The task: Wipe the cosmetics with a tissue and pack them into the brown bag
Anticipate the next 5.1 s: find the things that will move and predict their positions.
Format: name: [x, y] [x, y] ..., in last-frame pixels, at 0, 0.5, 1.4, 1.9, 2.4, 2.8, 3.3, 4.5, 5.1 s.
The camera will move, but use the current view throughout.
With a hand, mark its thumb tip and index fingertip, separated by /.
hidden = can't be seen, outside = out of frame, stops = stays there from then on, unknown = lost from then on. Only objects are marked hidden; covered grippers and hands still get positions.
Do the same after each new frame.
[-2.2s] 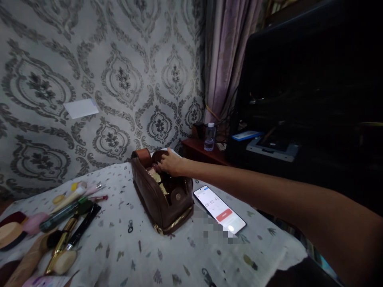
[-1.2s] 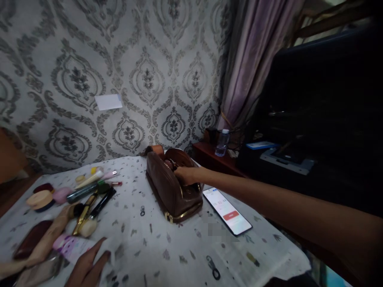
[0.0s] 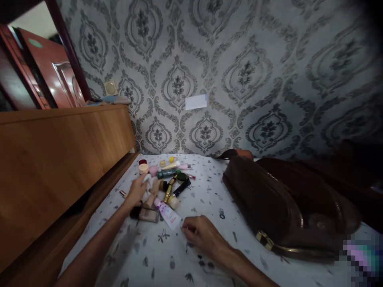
dark red bottle with white cap: [143, 194] [143, 194] [143, 194] [156, 208] [181, 234] [201, 239] [196, 232] [197, 229] [204, 225]
white tissue: [147, 181] [138, 170] hidden hidden [173, 209] [210, 230] [206, 226] [189, 229] [196, 227]
left hand: [147, 181]/[151, 179] [141, 169]/[141, 169] unknown
right hand: [185, 230]/[185, 238] [181, 222]/[183, 232] [182, 230]/[178, 229] [181, 231]/[178, 228] [181, 248]/[175, 223] [189, 240]/[192, 228] [187, 241]/[188, 220] [192, 232]/[192, 222] [199, 229]/[198, 222]

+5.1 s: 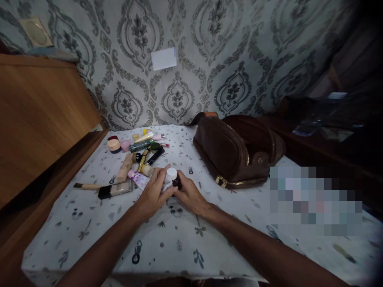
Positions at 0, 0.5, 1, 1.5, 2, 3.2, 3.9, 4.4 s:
dark red bottle with white cap: [174, 180] [170, 181] [174, 189] [168, 189] [171, 179] [176, 189] [179, 187] [180, 187]
white tissue: [166, 183] [160, 181] [172, 192] [158, 200] [167, 190] [170, 182] [170, 185] [166, 193]
left hand: [173, 185]/[172, 165] [164, 178]/[166, 165] [172, 190]/[171, 184] [166, 168]/[161, 181] [168, 180]/[168, 184] [172, 185]/[174, 169] [170, 184]/[176, 178] [167, 190]/[170, 192]
right hand: [168, 184]/[169, 179] [166, 189]/[169, 184] [165, 195]/[168, 190] [162, 194]/[165, 190] [166, 187]/[168, 184] [175, 174]/[171, 169] [183, 174]/[180, 172] [184, 173]/[183, 173]

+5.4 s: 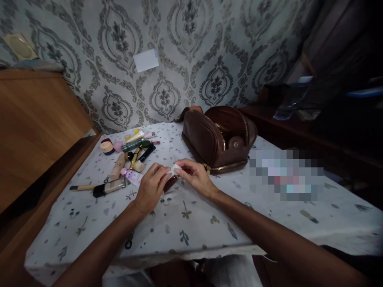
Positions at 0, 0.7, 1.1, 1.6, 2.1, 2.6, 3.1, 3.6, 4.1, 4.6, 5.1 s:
dark red bottle with white cap: [171, 180] [167, 179] [170, 177] [170, 177] [167, 179] [180, 176] [172, 181] [170, 184] [175, 188] [176, 188] [175, 185]
white tissue: [169, 173] [156, 185] [166, 182] [164, 182] [154, 187] [168, 183] [156, 202] [162, 195] [163, 203] [164, 202] [164, 208]
left hand: [169, 173]/[173, 172] [156, 184]/[159, 187] [166, 183]/[170, 181] [166, 186]/[166, 184] [156, 188]/[157, 189] [170, 184]/[171, 183] [161, 189]/[162, 189] [160, 181]/[167, 174] [164, 192]/[171, 185] [164, 189]/[169, 182] [164, 195]/[167, 195]
right hand: [174, 170]/[174, 168] [174, 170]/[171, 166] [174, 170]/[172, 167] [174, 171]/[173, 167] [172, 172]/[170, 166] [170, 178]/[174, 174] [172, 176]/[172, 172] [162, 172]/[168, 171] [172, 171]/[171, 166] [174, 178]/[175, 173] [172, 176]/[177, 173]

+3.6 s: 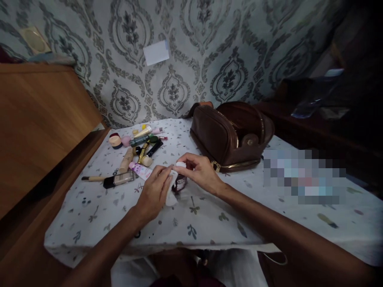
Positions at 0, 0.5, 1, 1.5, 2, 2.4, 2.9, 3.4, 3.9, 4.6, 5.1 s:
dark red bottle with white cap: [180, 179] [185, 184] [186, 184] [185, 180] [183, 181] [186, 180] [184, 176] [187, 176] [184, 176] [182, 174] [177, 170]
white tissue: [171, 190] [172, 198] [173, 197] [173, 202] [172, 201] [177, 194] [174, 199] [179, 194] [175, 199] stops
left hand: [170, 176]/[177, 170] [173, 187]/[180, 180] [173, 184]/[178, 178] [173, 190]/[176, 190] [171, 186]/[175, 188] [177, 178]/[181, 167] [170, 184]/[174, 179] [180, 178]/[185, 178] [174, 181]/[180, 178] [172, 185]/[176, 185] [170, 188]/[174, 190]
right hand: [172, 167]/[177, 167] [182, 167]/[180, 162] [184, 174]/[184, 169] [182, 171]/[187, 169] [187, 171]/[181, 166] [184, 171]/[185, 168] [186, 166]/[181, 162] [187, 166]/[182, 162] [184, 169]/[184, 165] [183, 164]/[179, 161] [174, 157]/[173, 157]

